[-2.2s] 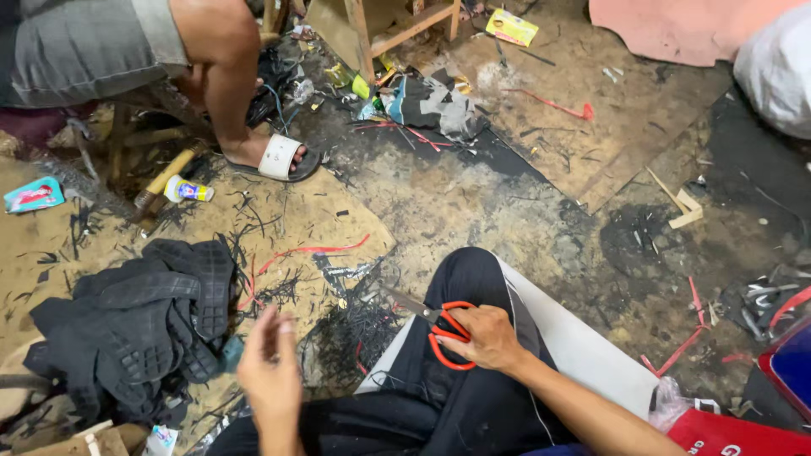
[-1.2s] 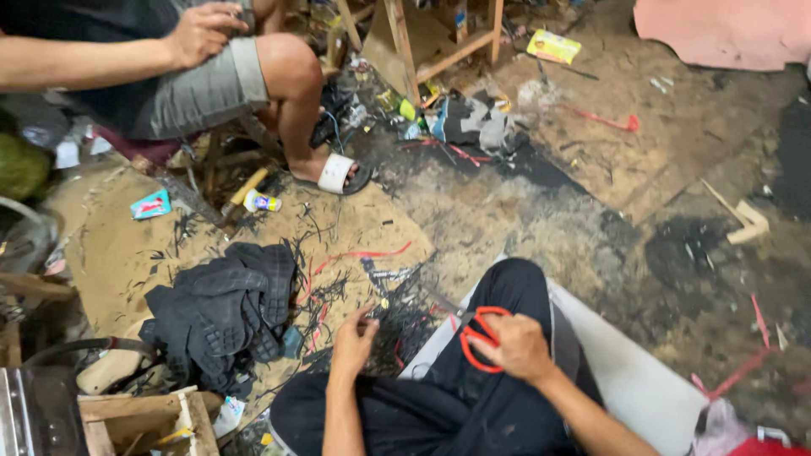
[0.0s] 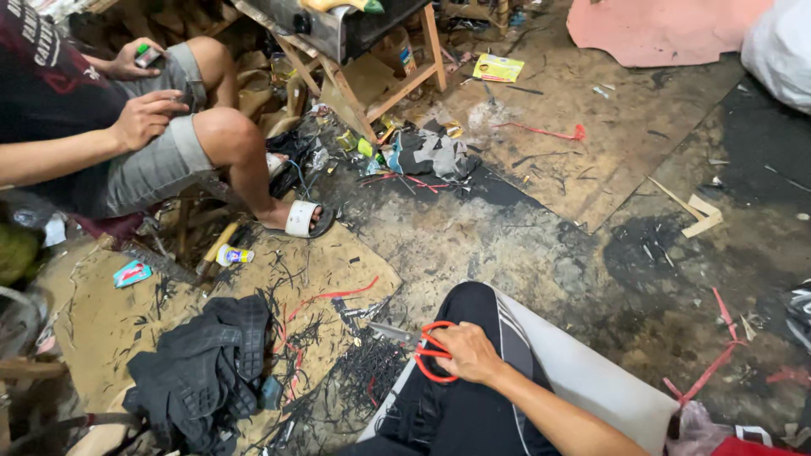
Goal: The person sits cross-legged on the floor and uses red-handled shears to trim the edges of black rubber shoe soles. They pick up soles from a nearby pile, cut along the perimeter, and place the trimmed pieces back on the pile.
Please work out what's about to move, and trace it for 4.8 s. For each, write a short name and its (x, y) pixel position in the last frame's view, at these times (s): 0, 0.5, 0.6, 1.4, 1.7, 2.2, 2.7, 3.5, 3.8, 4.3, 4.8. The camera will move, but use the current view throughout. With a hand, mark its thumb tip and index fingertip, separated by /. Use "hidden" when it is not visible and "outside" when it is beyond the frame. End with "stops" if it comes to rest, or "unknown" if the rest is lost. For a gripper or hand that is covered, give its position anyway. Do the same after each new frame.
red-handled shears: (419, 343) (423, 332) (430, 335) (434, 323) (432, 321) (432, 321) (426, 323) (437, 383) (415, 397) (412, 410) (406, 411)
pile of black rubber soles: (203, 367) (203, 367) (203, 367) (203, 367) (193, 363) (208, 382) (183, 405) stops
black rubber shoe sole: hidden hidden hidden hidden hidden hidden (278, 345) (298, 439) (304, 443) (306, 454) outside
left hand: (243, 419)/(231, 411) (310, 395)/(298, 377) (305, 399)/(294, 386) (247, 312)/(220, 302) (218, 309)/(189, 312) (261, 341)/(228, 331) (325, 342)/(295, 345) (307, 444)/(286, 431) (298, 444)/(273, 433) (301, 453)/(277, 442) (314, 455)/(295, 439)
right hand: (428, 358)/(421, 327) (427, 343)/(428, 315) (431, 346)/(429, 316) (441, 338)/(434, 305) (436, 338)/(425, 302) (438, 336)/(433, 304) (432, 339)/(430, 312) (445, 416)/(458, 399) (432, 441)/(427, 392) (429, 449)/(424, 398) (424, 452)/(417, 398)

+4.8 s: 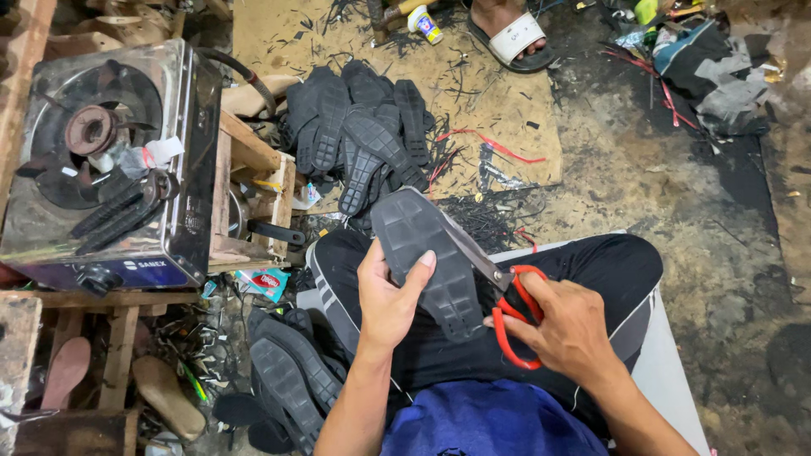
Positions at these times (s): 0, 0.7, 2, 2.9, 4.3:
red-handled shears: (503, 285) (499, 275) (519, 267) (565, 249) (494, 272)
black rubber shoe sole: (426, 262) (433, 267) (415, 301) (378, 247) (378, 234)
left hand: (431, 256)/(422, 232) (432, 260)/(430, 234) (427, 298)/(435, 242) (374, 219)/(363, 200) (418, 255)/(396, 229)
right hand: (493, 320)/(520, 284) (487, 312)/(518, 283) (529, 310)/(548, 269) (560, 286)/(585, 251) (484, 310)/(515, 272)

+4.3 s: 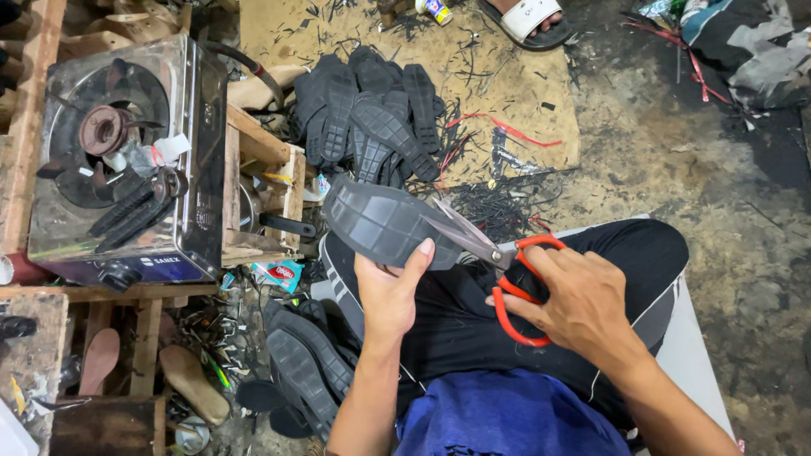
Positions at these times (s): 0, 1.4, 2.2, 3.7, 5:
red-handled shears: (506, 262) (501, 264) (494, 273) (500, 271) (511, 282)
black rubber shoe sole: (387, 225) (398, 228) (393, 213) (409, 246) (394, 249)
left hand: (427, 246)/(405, 220) (428, 254)/(409, 221) (427, 249)/(411, 220) (426, 256)/(395, 224) (376, 232)/(365, 215)
right hand: (496, 301)/(528, 262) (498, 303)/(527, 271) (492, 312)/(514, 270) (503, 310)/(528, 272) (504, 317)/(526, 278)

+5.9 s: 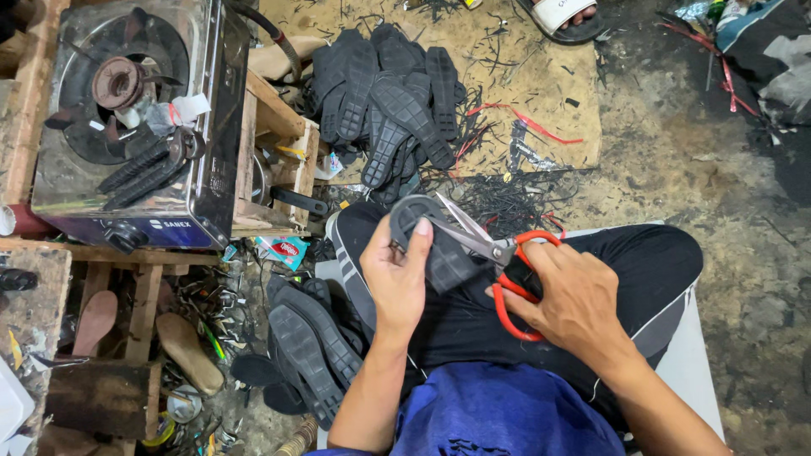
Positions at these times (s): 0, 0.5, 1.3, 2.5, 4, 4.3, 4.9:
red-handled shears: (503, 256) (519, 263) (527, 269) (522, 274) (514, 277) (501, 268) (512, 262)
black rubber shoe sole: (433, 243) (419, 278) (413, 288) (372, 224) (381, 209) (395, 218) (396, 218)
left hand: (425, 225)/(423, 211) (437, 255)/(441, 243) (442, 274)/(454, 252) (441, 236)/(380, 191) (417, 234)/(399, 208) (448, 254)/(417, 217) (422, 239)/(391, 207)
right hand: (496, 294)/(526, 254) (520, 296)/(547, 259) (539, 302)/(553, 257) (509, 306)/(537, 269) (509, 312)/(530, 268) (497, 303)/(524, 268) (506, 298)/(536, 270)

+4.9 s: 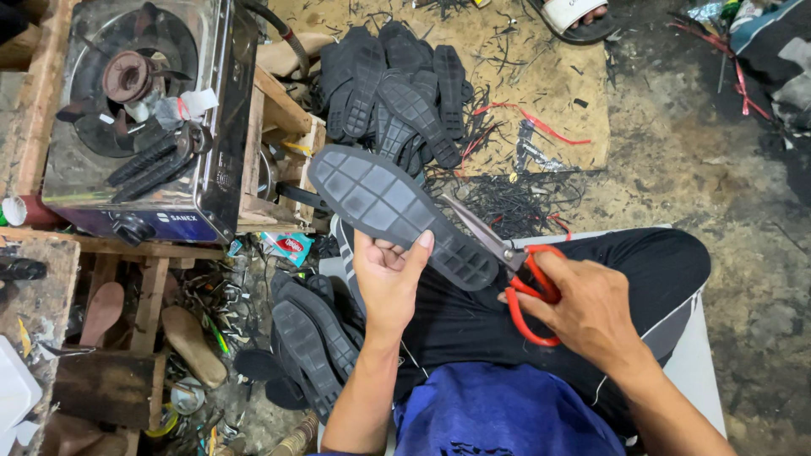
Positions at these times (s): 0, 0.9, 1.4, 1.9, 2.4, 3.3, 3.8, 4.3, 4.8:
red-handled shears: (516, 262) (565, 223) (644, 213) (588, 241) (575, 235) (535, 285) (524, 277) (520, 282) (519, 275)
black rubber shoe sole: (399, 215) (328, 296) (299, 350) stops
black rubber shoe sole: (418, 119) (418, 119) (418, 119) (418, 119) (414, 106) (405, 210) (422, 229) stops
left hand: (426, 238)/(396, 205) (374, 287)/(362, 273) (423, 261)/(385, 241) (444, 115)/(430, 94) (435, 84)/(401, 87) (418, 224)/(401, 200) (441, 248)/(423, 220) (442, 252)/(422, 223) (451, 259)/(427, 229)
right hand: (508, 299)/(540, 271) (557, 239)/(561, 238) (621, 209)/(619, 220) (570, 244)/(593, 235) (556, 236)/(580, 221) (518, 315)/(546, 290) (516, 315)/(545, 276) (513, 315)/(542, 282) (510, 312)/(540, 275)

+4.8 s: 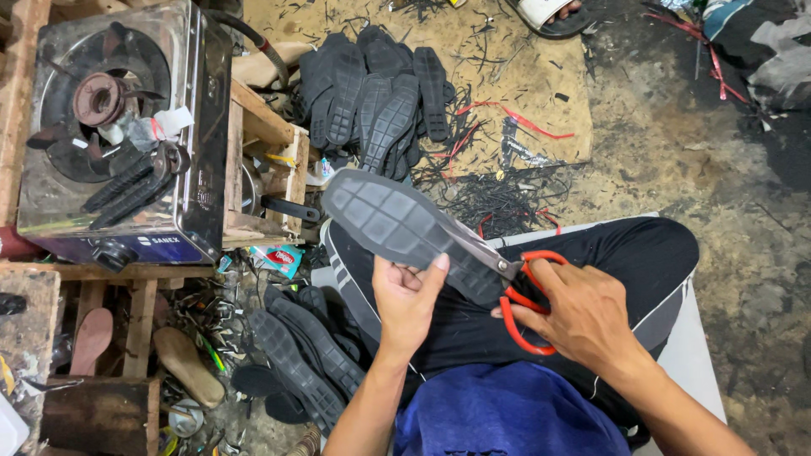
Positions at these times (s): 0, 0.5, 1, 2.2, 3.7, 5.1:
black rubber shoe sole: (412, 236) (411, 247) (408, 248) (438, 267) (412, 302) (390, 248)
left hand: (443, 261)/(418, 233) (418, 249)/(390, 224) (407, 241)/(385, 212) (435, 257)/(424, 226) (423, 296)/(435, 255) (433, 262)/(385, 239)
right hand: (506, 310)/(533, 271) (499, 312)/(523, 268) (497, 320)/(523, 277) (492, 313)/(519, 264) (518, 332)/(532, 280) (481, 315)/(515, 267)

